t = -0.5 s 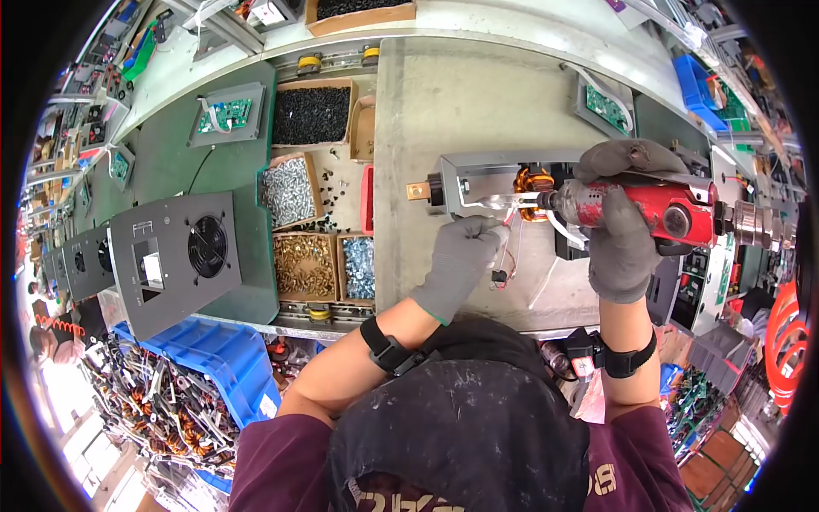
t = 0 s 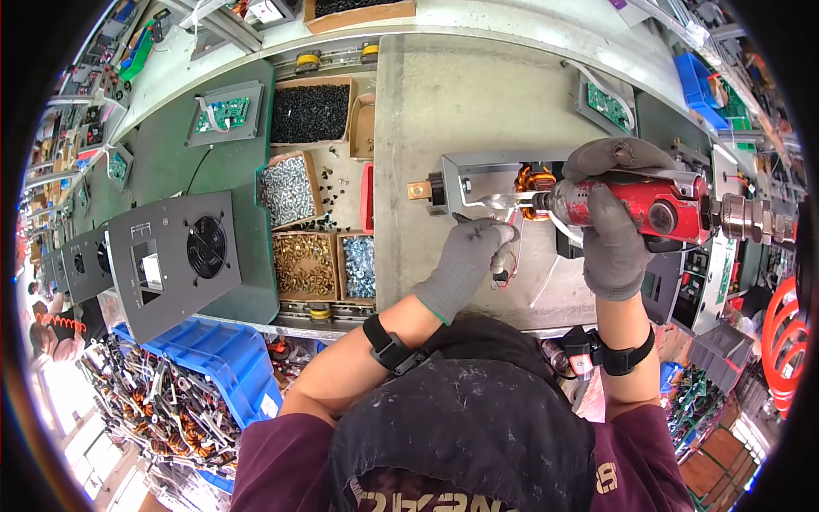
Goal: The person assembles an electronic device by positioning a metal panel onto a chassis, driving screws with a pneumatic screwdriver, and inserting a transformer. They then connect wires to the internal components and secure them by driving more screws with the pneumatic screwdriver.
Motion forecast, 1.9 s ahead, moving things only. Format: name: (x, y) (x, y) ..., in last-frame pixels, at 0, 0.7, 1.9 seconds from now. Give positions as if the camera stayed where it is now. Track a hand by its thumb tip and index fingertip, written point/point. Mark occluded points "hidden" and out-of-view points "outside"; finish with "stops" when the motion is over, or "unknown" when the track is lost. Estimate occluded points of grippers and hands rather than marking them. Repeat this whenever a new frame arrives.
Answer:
red pneumatic screwdriver: (646, 209) (624, 224) hidden
left hand: (504, 228)/(513, 239) (506, 229)/(511, 240) (489, 241)/(486, 244)
right hand: (587, 187)/(619, 150) (547, 206)/(576, 174) (634, 361)/(647, 357)

